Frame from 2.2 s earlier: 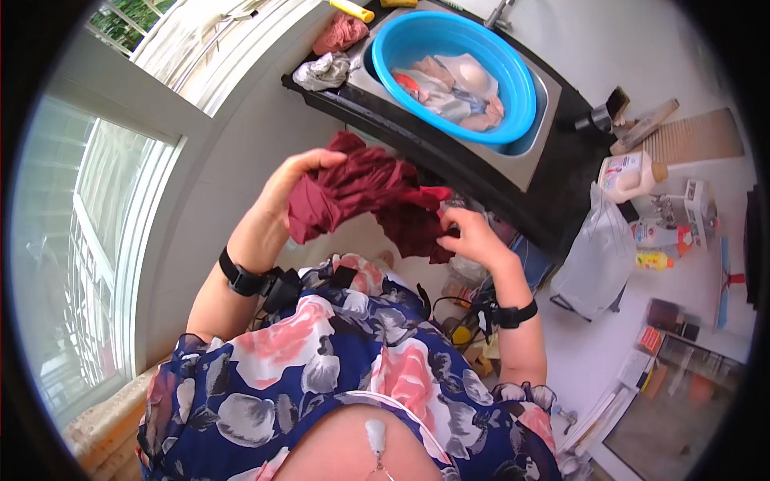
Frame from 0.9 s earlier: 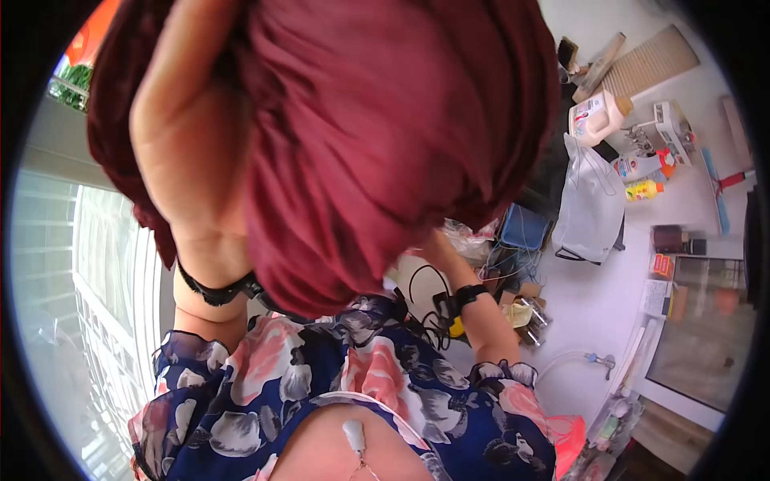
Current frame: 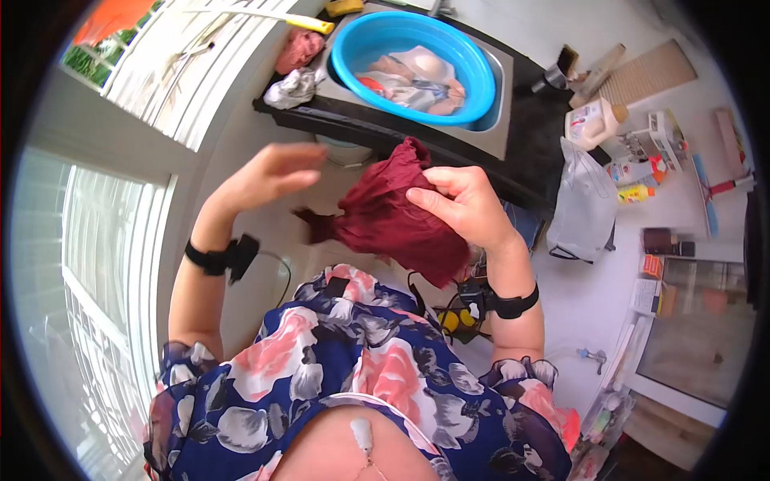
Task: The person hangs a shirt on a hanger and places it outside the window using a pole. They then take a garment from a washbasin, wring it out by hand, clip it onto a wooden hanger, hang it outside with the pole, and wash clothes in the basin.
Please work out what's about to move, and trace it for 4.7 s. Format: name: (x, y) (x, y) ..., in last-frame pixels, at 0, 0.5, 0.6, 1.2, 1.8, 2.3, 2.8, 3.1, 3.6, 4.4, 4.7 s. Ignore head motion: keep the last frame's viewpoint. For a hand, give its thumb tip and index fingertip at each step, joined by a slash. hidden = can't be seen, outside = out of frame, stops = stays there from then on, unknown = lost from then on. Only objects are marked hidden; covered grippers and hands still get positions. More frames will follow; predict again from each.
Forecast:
dark red pants: (391, 216) (423, 227) (433, 228) (359, 189) (359, 199) (340, 189) (343, 208) (342, 185) (339, 227) (468, 116) (441, 135)
left hand: (320, 180)/(324, 166) (408, 197)/(411, 186) (430, 191)/(437, 178) (346, 132)/(335, 123) (283, 244)/(280, 233) (283, 143)/(270, 135) (258, 171)/(251, 159) (243, 130)/(234, 122) (248, 219)/(242, 222) (401, 75)/(392, 60) (398, 107)/(394, 95)
right hand: (412, 193)/(440, 200) (451, 199)/(448, 186) (478, 217)/(476, 191) (455, 247)/(458, 229) (442, 226)/(442, 217) (464, 180)/(471, 173) (474, 199)/(473, 202) (509, 173)/(494, 169) (456, 228)/(448, 224) (561, 141)/(554, 135) (490, 149)/(496, 150)

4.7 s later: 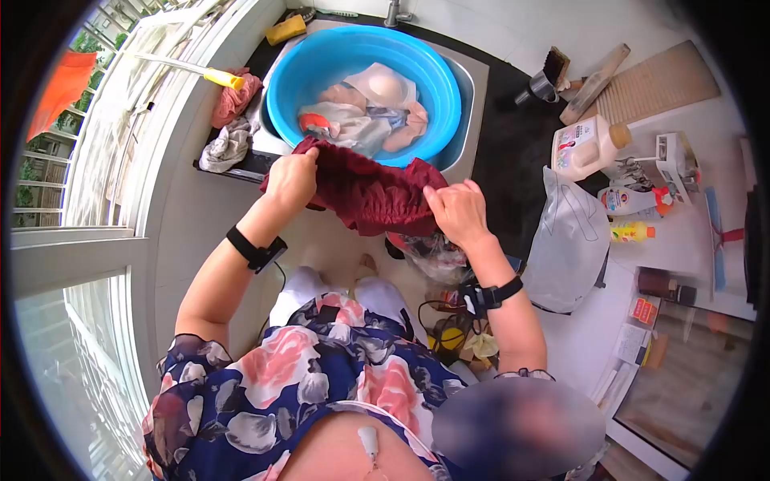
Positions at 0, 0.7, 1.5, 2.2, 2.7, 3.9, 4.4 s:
dark red pants: (367, 192) (374, 187) (374, 189) (364, 168) (357, 153) (345, 237) (345, 237)
left hand: (316, 168)/(313, 153) (323, 180)/(330, 154) (333, 146)/(323, 151) (322, 142)/(316, 148) (329, 148)/(327, 151) (357, 211)/(393, 173) unknown

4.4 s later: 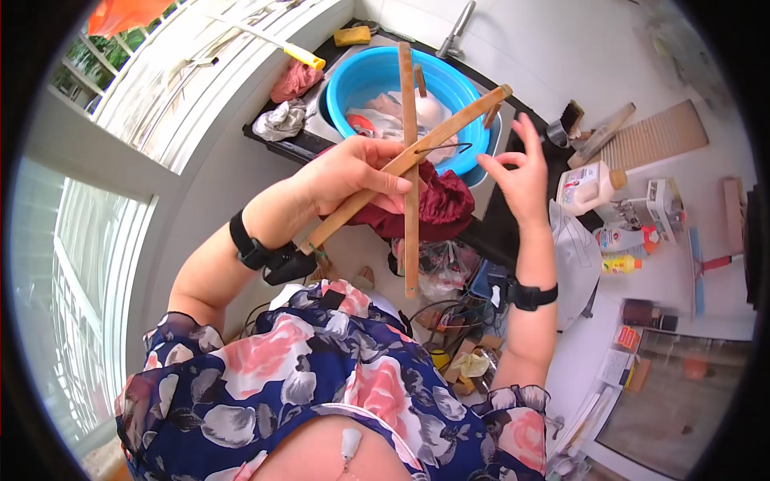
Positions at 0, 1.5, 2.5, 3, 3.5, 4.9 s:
dark red pants: (427, 204) (427, 204) (427, 204) (427, 204) (414, 155) (413, 162)
wooden cross hanger with clips: hidden (421, 201) (424, 215) stops
right hand: (482, 154)/(522, 115) (495, 163)/(501, 161) (477, 193)/(483, 190) (478, 168)/(480, 172) (468, 178)/(464, 178) (478, 176)/(473, 169)

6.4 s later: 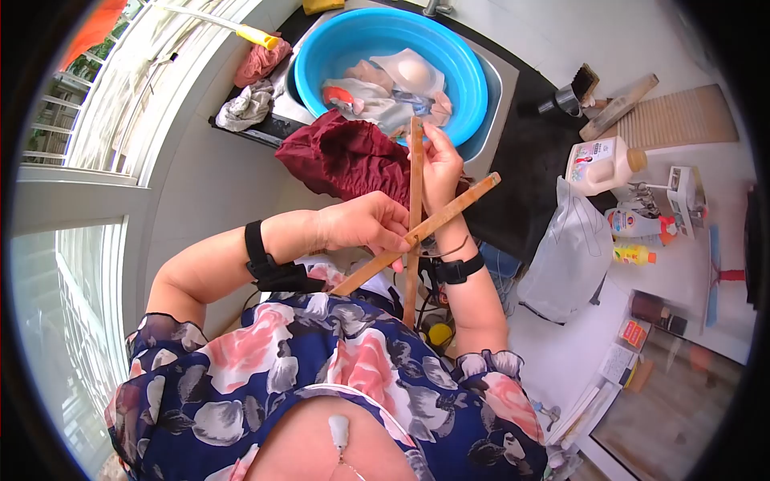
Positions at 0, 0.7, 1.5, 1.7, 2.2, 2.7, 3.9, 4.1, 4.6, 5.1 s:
dark red pants: (349, 160) (349, 160) (364, 168) (364, 170) (364, 171) (381, 179) (381, 179) (381, 179) (381, 179) (353, 157)
wooden cross hanger with clips: (414, 237) (423, 223) (410, 221) (418, 224) (414, 224) (417, 219) (404, 153) (394, 154) (389, 143) (381, 140)
left hand: (405, 245)/(419, 240) (414, 225)/(417, 228) (368, 132)/(373, 128) (362, 129)/(366, 125) (360, 131)/(368, 128) (410, 231)/(418, 218) (394, 152)/(399, 154) (379, 159)/(380, 149) (404, 239)/(412, 239) (371, 200)/(382, 180)
right hand: (409, 137)/(419, 122) (414, 112)/(414, 111) (402, 117)/(403, 124) (409, 117)/(410, 119) (400, 119)/(403, 121) (394, 126)/(396, 120) (418, 256)/(411, 246) (415, 240)/(411, 234) (425, 214)/(420, 205) (410, 222)/(417, 205)

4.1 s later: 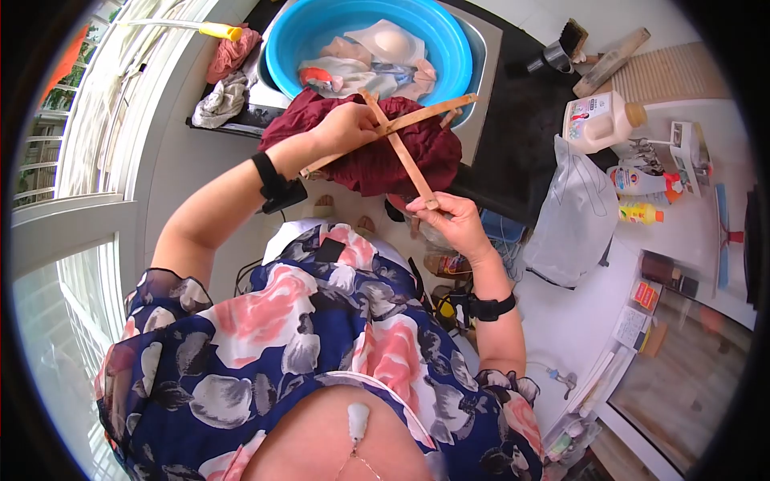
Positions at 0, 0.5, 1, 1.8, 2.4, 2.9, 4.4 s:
dark red pants: (373, 154) (373, 154) (348, 135) (334, 136) (341, 142) (369, 130) (360, 137)
wooden cross hanger with clips: (389, 127) (382, 117) (374, 115) (358, 117) (368, 121) (407, 122) (392, 126)
left hand: (374, 134)/(373, 124) (407, 211)/(416, 210) (370, 175)/(379, 155) (357, 185)/(368, 170) (301, 162)/(299, 151) (371, 164)/(370, 150) (339, 166)/(345, 161)
right hand: (419, 211)/(414, 206) (426, 184)/(421, 175) (412, 193)/(417, 176) (387, 181)/(384, 170) (414, 189)/(407, 171) (361, 179)/(361, 156) (372, 163)/(384, 153)

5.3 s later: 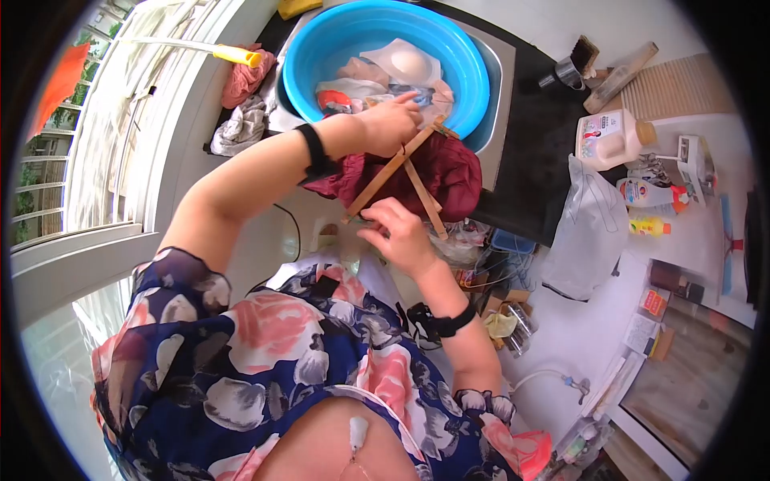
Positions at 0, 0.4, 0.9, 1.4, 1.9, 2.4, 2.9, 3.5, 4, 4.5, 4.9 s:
dark red pants: (403, 178) (330, 137) (284, 147) (239, 161) (198, 176) (179, 133) (225, 56) (233, 44) (219, 50) (225, 44) outside
wooden cross hanger with clips: (403, 155) (306, 106) (261, 115) (218, 128) (179, 142) (146, 75) outside hidden hidden hidden hidden
metal clothes pole with yellow ends: (168, 42) (168, 42) (168, 42) (168, 42) (168, 42) outside outside (461, 0) (390, 27) (392, 28) (385, 1)
left hand: (388, 137)/(392, 135) (297, 63)/(296, 71) unknown
right hand: (353, 229)/(358, 214) (512, 174)/(509, 168) unknown

